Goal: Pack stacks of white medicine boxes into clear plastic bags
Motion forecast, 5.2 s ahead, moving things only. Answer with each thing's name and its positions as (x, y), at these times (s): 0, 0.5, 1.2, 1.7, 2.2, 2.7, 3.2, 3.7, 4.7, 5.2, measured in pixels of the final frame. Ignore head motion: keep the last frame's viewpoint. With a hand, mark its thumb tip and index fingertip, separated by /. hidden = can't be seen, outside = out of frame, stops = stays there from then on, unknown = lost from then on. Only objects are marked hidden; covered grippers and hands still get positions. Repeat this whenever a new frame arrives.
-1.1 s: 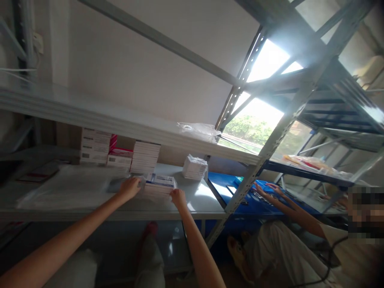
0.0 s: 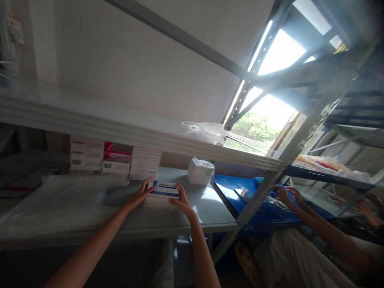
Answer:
left hand: (153, 186)/(154, 178) (150, 183)/(153, 181) (149, 185)/(152, 182) (154, 207)/(153, 182) (151, 204)/(152, 187) (145, 213)/(145, 200) (143, 220)/(144, 210) (156, 197)/(151, 175) (155, 206)/(155, 182) (154, 206)/(154, 181)
right hand: (170, 200)/(175, 183) (176, 196)/(179, 184) (180, 197)/(178, 190) (173, 215)/(180, 192) (173, 211)/(177, 196) (178, 214)/(175, 203) (173, 224)/(170, 211) (187, 193)/(195, 179) (168, 210)/(177, 180) unknown

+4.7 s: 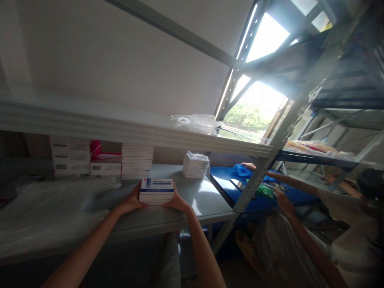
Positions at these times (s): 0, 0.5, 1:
stack of white and blue medicine boxes: (157, 191) (157, 190) (159, 179)
left hand: (149, 205)/(148, 180) (148, 205)/(147, 179) (148, 195)/(145, 167)

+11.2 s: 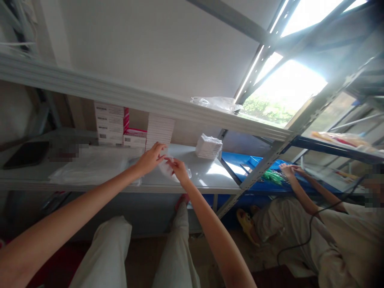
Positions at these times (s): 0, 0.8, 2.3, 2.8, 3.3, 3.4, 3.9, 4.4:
clear plastic bag: (172, 168) (173, 165) (182, 156) (173, 164) (172, 167) stops
left hand: (164, 156)/(167, 151) (159, 161)/(154, 165) (159, 141)/(156, 143) (159, 151)/(158, 153) (155, 152)/(153, 151) (158, 151)/(156, 149) (165, 171)/(162, 172) (170, 170)/(166, 171)
right hand: (168, 164)/(164, 161) (192, 164)/(191, 165) (206, 148)/(214, 142) (188, 156)/(189, 157) (190, 164)/(196, 160) (179, 173)/(185, 166) (179, 176)/(174, 174) (177, 176)/(173, 173)

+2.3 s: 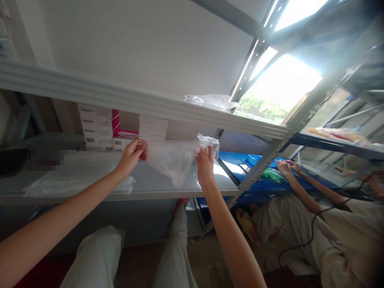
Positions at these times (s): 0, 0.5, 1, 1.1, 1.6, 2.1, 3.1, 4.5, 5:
clear plastic bag: (173, 160) (166, 167) (165, 171) (165, 171) (165, 172) (166, 172) (167, 173) (163, 180) (160, 181)
left hand: (148, 144)/(145, 146) (151, 154)/(151, 156) (148, 155)/(145, 154) (150, 153)/(148, 152) (158, 175)/(155, 177) (163, 174)/(160, 174) (145, 179)/(143, 175) (147, 198)/(148, 187) unknown
right hand: (201, 150)/(209, 142) (183, 157)/(185, 158) (185, 166)/(191, 161) (173, 177)/(180, 168) (173, 180)/(168, 178) (171, 181)/(167, 177) (200, 179)/(200, 173) (149, 165)/(152, 165) (150, 159)/(152, 160)

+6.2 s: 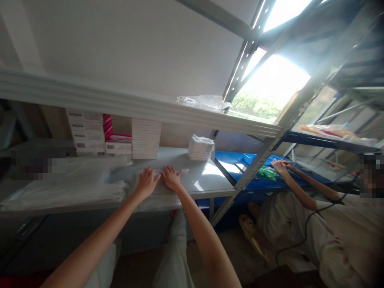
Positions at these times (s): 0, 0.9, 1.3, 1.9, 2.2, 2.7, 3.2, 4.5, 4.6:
clear plastic bag: (161, 190) (166, 191) (165, 191) (169, 179) (166, 176) (163, 177) (163, 177) (160, 180) (159, 179)
left hand: (159, 177)/(156, 171) (150, 178)/(151, 173) (150, 179)/(152, 172) (164, 189)/(162, 172) (156, 194)/(163, 183) (154, 199)/(162, 186) (156, 205)/(162, 186) (155, 165)/(154, 160) (152, 166)/(148, 161)
right hand: (162, 172)/(163, 167) (191, 172)/(192, 173) (191, 174)/(196, 177) (185, 154)/(184, 156) (182, 153)/(186, 151) (161, 185)/(161, 174) (186, 181)/(186, 171) (173, 164)/(174, 160) (173, 164)/(174, 160)

